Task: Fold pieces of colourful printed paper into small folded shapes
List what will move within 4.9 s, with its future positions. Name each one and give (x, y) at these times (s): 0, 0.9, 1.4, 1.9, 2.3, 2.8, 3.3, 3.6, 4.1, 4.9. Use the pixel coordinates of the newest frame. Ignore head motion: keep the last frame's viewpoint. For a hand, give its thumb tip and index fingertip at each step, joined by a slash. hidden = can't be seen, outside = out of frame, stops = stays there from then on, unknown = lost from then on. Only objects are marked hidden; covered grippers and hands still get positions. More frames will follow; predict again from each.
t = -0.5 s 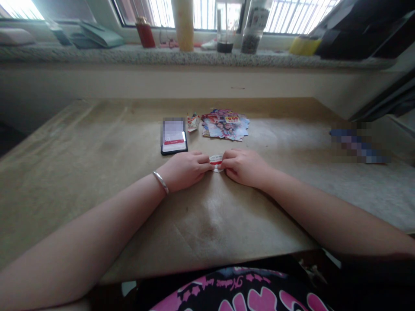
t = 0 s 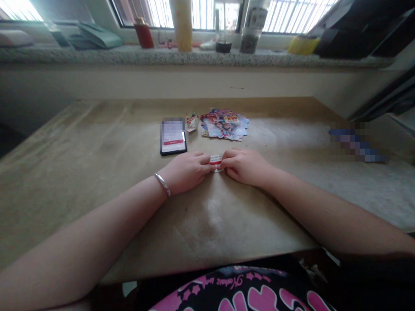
left hand: (207, 171)/(216, 169) (202, 172)/(209, 173) (203, 173)/(206, 174) (210, 174)/(217, 171) (205, 172)/(212, 173) (206, 165)/(210, 163) (212, 174)/(212, 164) (207, 176)/(216, 165) (208, 168)/(207, 167) (210, 167)/(203, 169)
right hand: (227, 168)/(219, 170) (231, 167)/(223, 171) (233, 166)/(227, 171) (234, 163)/(226, 170) (234, 161)/(227, 168) (229, 159)/(222, 160) (219, 170)/(214, 166) (221, 170)/(216, 165) (220, 170)/(217, 168) (214, 171)/(215, 169)

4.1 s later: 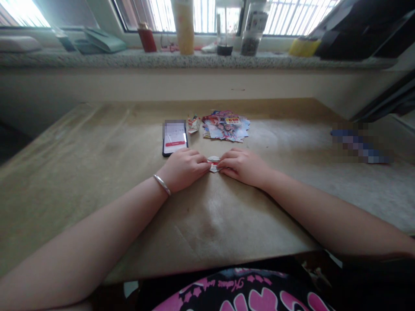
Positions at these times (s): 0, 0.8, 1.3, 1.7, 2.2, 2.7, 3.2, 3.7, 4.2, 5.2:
left hand: (209, 169)/(208, 169) (211, 169)/(204, 170) (211, 173)/(214, 170) (211, 173)/(213, 171) (211, 174)/(218, 171) (212, 174)/(219, 169) (213, 173)/(218, 170) (214, 173)/(216, 171) (212, 173)/(216, 171) (201, 173)/(206, 175)
right hand: (221, 171)/(218, 170) (215, 172)/(216, 170) (219, 169)/(218, 170) (221, 171)/(219, 172) (222, 167)/(223, 168) (222, 167)/(221, 167) (225, 169)/(222, 170) (225, 169)/(222, 170) (225, 168)/(219, 170) (232, 171)/(228, 175)

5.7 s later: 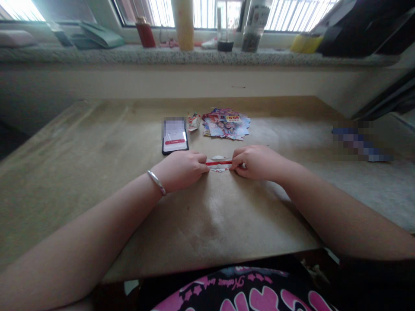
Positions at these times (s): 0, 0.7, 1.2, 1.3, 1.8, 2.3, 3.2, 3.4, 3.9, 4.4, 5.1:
left hand: (201, 172)/(203, 173) (202, 166)/(207, 167) (209, 167)/(214, 156) (210, 167)/(214, 157) (212, 171)/(220, 156) (213, 166)/(218, 157) (210, 165)/(212, 166) (211, 166)/(213, 167) (209, 168)/(214, 168) (211, 170)/(213, 169) (205, 169)/(208, 169)
right hand: (237, 168)/(232, 173) (229, 164)/(227, 161) (224, 166)/(222, 158) (223, 166)/(221, 159) (223, 162)/(222, 161) (226, 163)/(226, 163) (226, 163)/(223, 165) (226, 164)/(222, 167) (226, 169)/(220, 171) (222, 170)/(218, 169) (221, 172)/(221, 169)

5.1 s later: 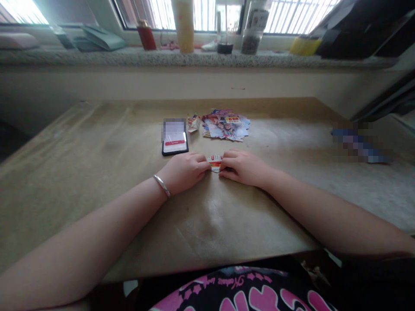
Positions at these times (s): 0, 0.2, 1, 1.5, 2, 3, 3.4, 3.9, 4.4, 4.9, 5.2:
left hand: (205, 170)/(208, 170) (208, 170)/(209, 169) (208, 169)/(208, 170) (207, 171)/(214, 167) (210, 172)/(214, 169) (210, 173)/(215, 168) (207, 171)/(216, 168) (205, 171)/(215, 170) (204, 172)/(218, 169) (204, 171)/(211, 171) (203, 170)/(209, 173)
right hand: (220, 173)/(220, 170) (219, 173)/(217, 169) (219, 167)/(219, 169) (221, 165)/(221, 168) (220, 165)/(218, 166) (221, 168)/(221, 170) (222, 168)/(221, 170) (222, 168)/(220, 170) (223, 169)/(218, 170) (227, 168)/(221, 171) (229, 168)/(223, 171)

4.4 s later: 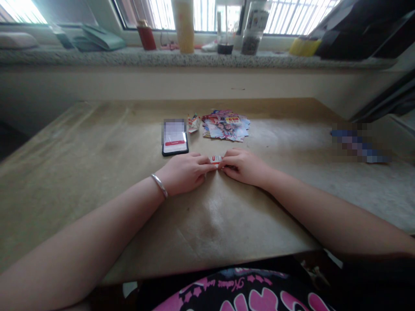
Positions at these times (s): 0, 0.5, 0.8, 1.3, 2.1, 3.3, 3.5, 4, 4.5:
left hand: (205, 173)/(218, 169) (204, 171)/(211, 172) (204, 170)/(209, 173) (201, 170)/(207, 175) (204, 170)/(207, 170) (213, 169)/(215, 165) (213, 171)/(216, 164) (215, 182)/(219, 167) (212, 174)/(220, 167)
right hand: (223, 169)/(219, 170) (228, 168)/(221, 171) (230, 168)/(223, 171) (233, 167)/(225, 172) (235, 167)/(229, 171) (225, 174)/(216, 178) (222, 172)/(219, 167) (224, 171)/(219, 169) (228, 169)/(221, 168)

